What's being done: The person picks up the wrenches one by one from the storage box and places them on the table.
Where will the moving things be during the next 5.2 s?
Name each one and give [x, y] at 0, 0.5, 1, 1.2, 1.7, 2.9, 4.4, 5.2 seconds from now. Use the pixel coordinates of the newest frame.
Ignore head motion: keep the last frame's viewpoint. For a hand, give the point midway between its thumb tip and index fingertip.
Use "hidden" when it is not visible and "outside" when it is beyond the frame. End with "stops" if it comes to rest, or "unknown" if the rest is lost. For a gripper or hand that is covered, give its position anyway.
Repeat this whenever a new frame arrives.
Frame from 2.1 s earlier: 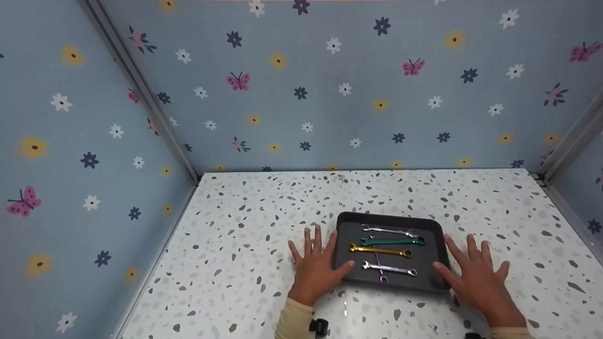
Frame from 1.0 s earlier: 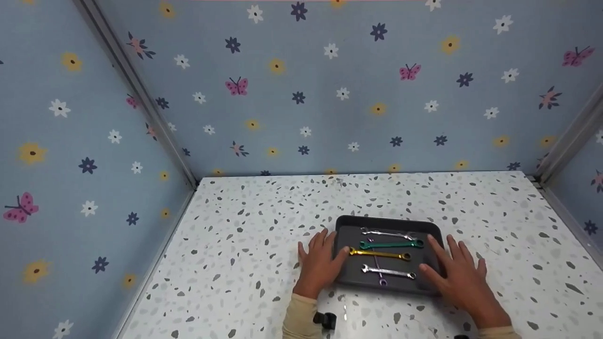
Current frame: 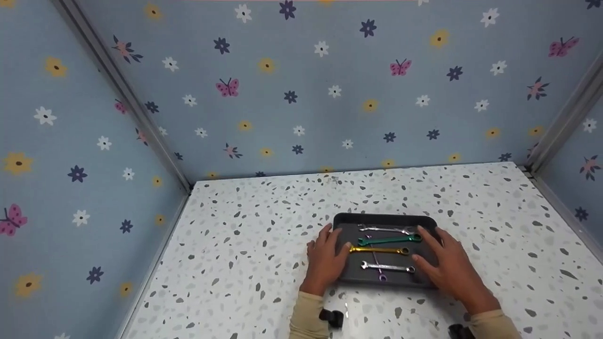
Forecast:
silver wrench: [387, 267] [387, 267] [387, 267] [387, 267] [387, 267] [387, 267] [386, 265] [393, 255]
right hand: [407, 236] [405, 233] [398, 230] [394, 235] [383, 246] [379, 258] [383, 260] [384, 252]

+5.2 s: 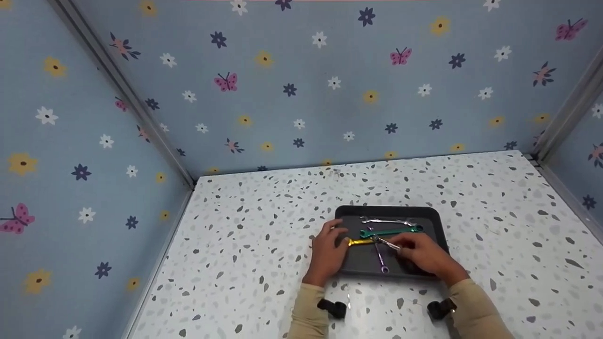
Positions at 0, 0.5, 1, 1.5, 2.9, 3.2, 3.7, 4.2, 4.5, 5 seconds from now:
silver wrench: [395, 247] [395, 241] [398, 238] [399, 236] [425, 219] [435, 221] [448, 226] [459, 229] [460, 230] [464, 233]
right hand: [386, 243] [388, 238] [391, 235] [392, 232] [421, 215] [430, 217] [438, 219] [449, 222] [450, 224] [455, 224]

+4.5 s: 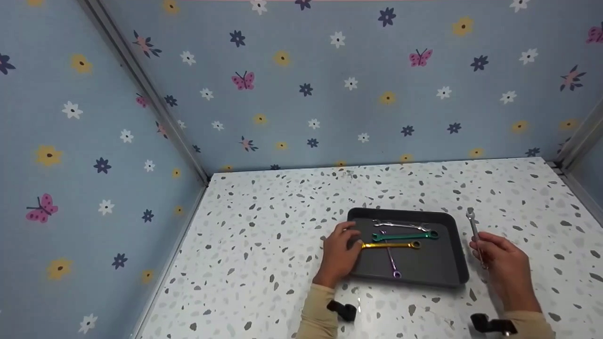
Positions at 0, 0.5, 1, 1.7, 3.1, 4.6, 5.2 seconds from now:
silver wrench: [477, 238] [482, 241] [485, 244] [490, 244] [486, 250] stops

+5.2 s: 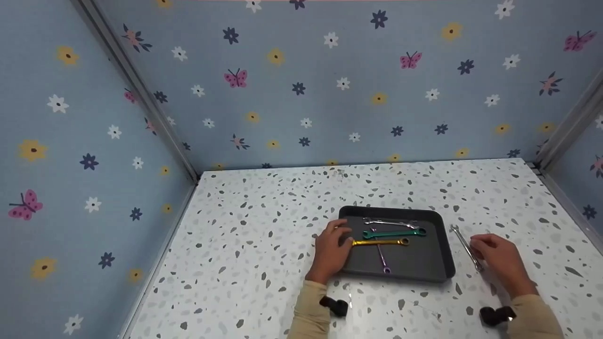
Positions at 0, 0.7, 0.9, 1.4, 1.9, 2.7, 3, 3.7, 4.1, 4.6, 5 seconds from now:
right hand: [462, 234] [463, 230] [461, 229] [451, 223] [443, 221] [430, 221] [420, 224] [406, 228] [401, 228] [391, 230] [388, 227]

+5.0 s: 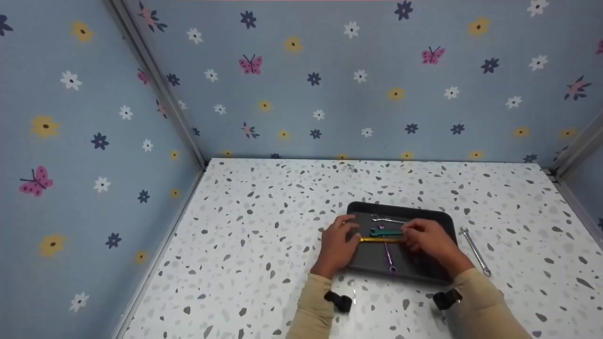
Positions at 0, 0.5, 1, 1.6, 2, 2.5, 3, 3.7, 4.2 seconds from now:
right hand: [397, 225] [395, 217] [389, 217] [386, 229] [387, 234] [385, 240] stops

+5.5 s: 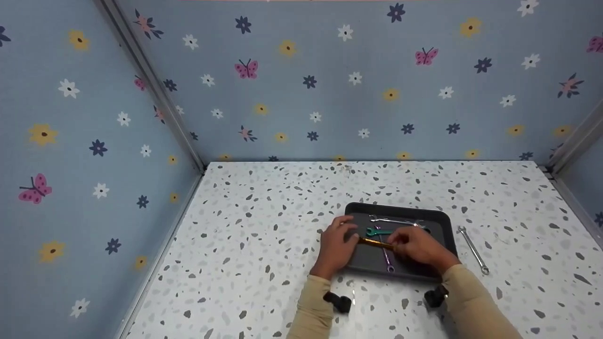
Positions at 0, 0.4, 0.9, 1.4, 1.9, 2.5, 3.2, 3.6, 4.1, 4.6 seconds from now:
gold wrench: [387, 245] [387, 245] [388, 244] [388, 244] [388, 243] [391, 241] [395, 233] [397, 230] [409, 227] [411, 227]
right hand: [386, 243] [385, 242] [386, 241] [385, 241] [386, 239] [387, 235] [391, 231] [393, 227] [402, 224] [406, 223]

